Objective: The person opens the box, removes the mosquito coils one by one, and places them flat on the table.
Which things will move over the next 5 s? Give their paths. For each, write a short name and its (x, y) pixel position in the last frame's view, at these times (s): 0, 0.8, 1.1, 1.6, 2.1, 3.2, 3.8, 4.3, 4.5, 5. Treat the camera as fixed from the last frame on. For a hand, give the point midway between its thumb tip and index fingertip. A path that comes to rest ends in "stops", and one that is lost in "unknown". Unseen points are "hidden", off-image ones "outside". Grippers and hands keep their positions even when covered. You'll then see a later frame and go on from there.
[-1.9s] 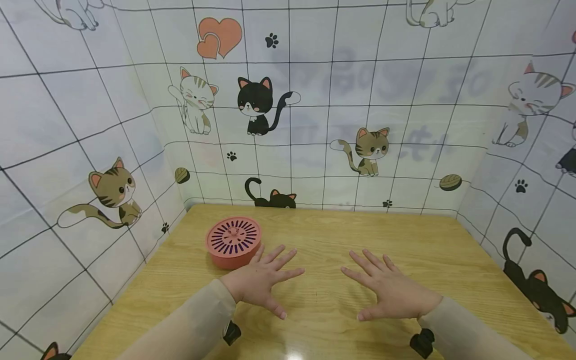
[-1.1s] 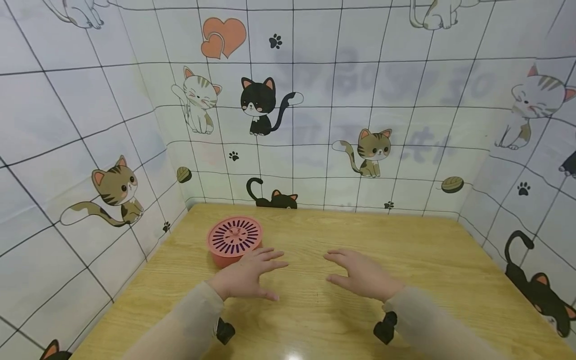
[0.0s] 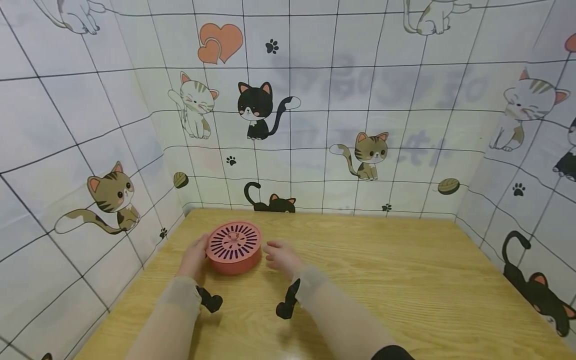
round pink box base: (235, 262) (252, 263) (269, 265) (298, 270) (317, 274) (322, 277) stops
pink slotted lid: (234, 241) (252, 242) (270, 244) (298, 247) (317, 251) (323, 255) (324, 254) (324, 253) (324, 253) (317, 248)
left hand: (210, 233) (230, 236) (248, 240) (277, 244) (294, 248) (297, 251) (326, 243) (330, 247) (330, 247) (320, 239)
right hand: (267, 245) (278, 244) (297, 245) (328, 248) (348, 251) (352, 257) (351, 259) stops

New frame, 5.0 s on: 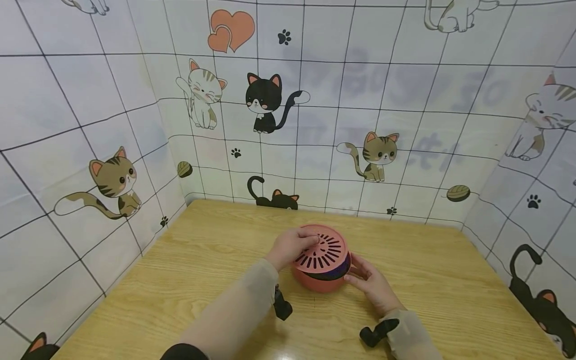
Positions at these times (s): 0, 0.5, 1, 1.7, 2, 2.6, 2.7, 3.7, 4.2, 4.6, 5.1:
pink slotted lid: (319, 248) (268, 244) (251, 255) (249, 258) stops
purple mosquito coil: (337, 268) (337, 268) (337, 268) (337, 268) (337, 268) (337, 268) (337, 268) (337, 268) (337, 268) (326, 255) (325, 255)
left hand: (322, 239) (273, 238) (256, 247) (254, 253) (255, 247) (286, 243) (290, 247) (303, 258) stops

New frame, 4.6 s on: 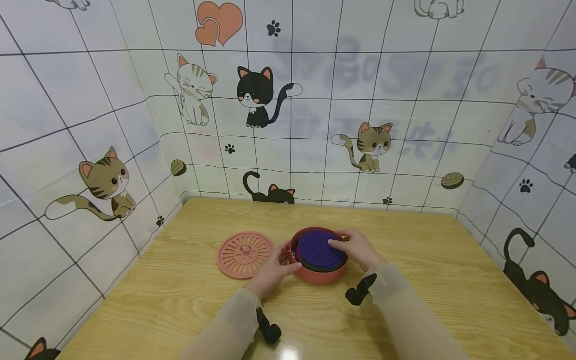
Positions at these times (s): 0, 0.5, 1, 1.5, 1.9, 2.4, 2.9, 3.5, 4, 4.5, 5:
purple mosquito coil: (321, 249) (320, 249) (318, 250) (316, 250) (315, 249) (314, 249) (315, 248) (315, 249) (316, 248) (321, 244) (342, 228)
right hand: (335, 238) (333, 238) (331, 240) (329, 236) (328, 236) (328, 236) (330, 238) (332, 240) (334, 240) (340, 238) (360, 225)

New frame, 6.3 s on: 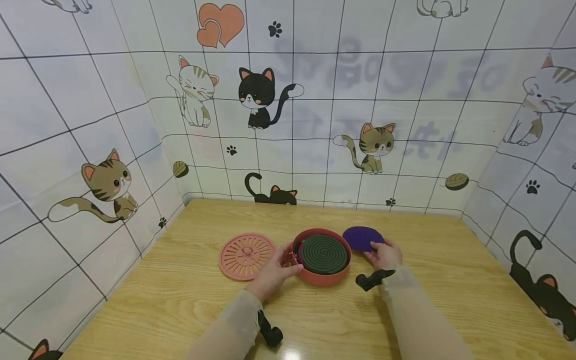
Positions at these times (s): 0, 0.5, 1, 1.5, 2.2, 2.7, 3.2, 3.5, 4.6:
right hand: (383, 242) (382, 243) (379, 243) (381, 244) (390, 246) (386, 242) (360, 229) (343, 231) (334, 240)

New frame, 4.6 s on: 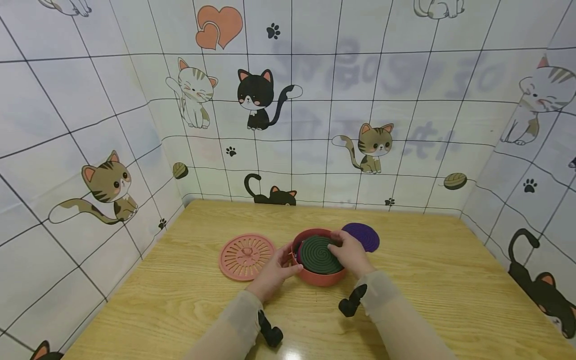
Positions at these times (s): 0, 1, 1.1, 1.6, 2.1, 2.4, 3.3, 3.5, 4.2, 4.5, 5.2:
dark green mosquito coil: (322, 254) (321, 253) (321, 253) (320, 252) (320, 253) (320, 253) (320, 253) (320, 253) (319, 253) (320, 253) (340, 234)
right hand: (333, 240) (335, 233) (336, 232) (336, 236) (335, 239) (335, 239) (335, 240) (335, 241) (336, 242) (337, 242) (358, 230)

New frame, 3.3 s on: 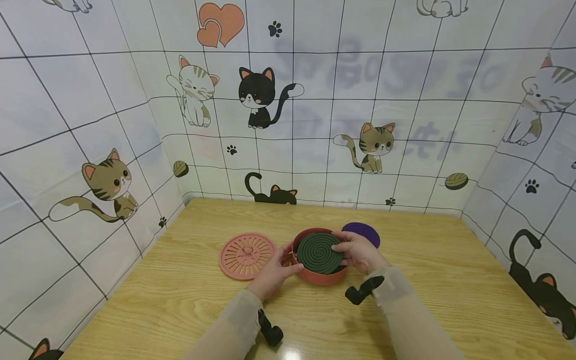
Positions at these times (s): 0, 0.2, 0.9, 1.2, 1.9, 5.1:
dark green mosquito coil: (320, 253) (321, 253) (320, 252) (321, 252) (341, 234) hidden
right hand: (336, 240) (336, 241) (337, 242) (338, 241) (359, 229) unknown

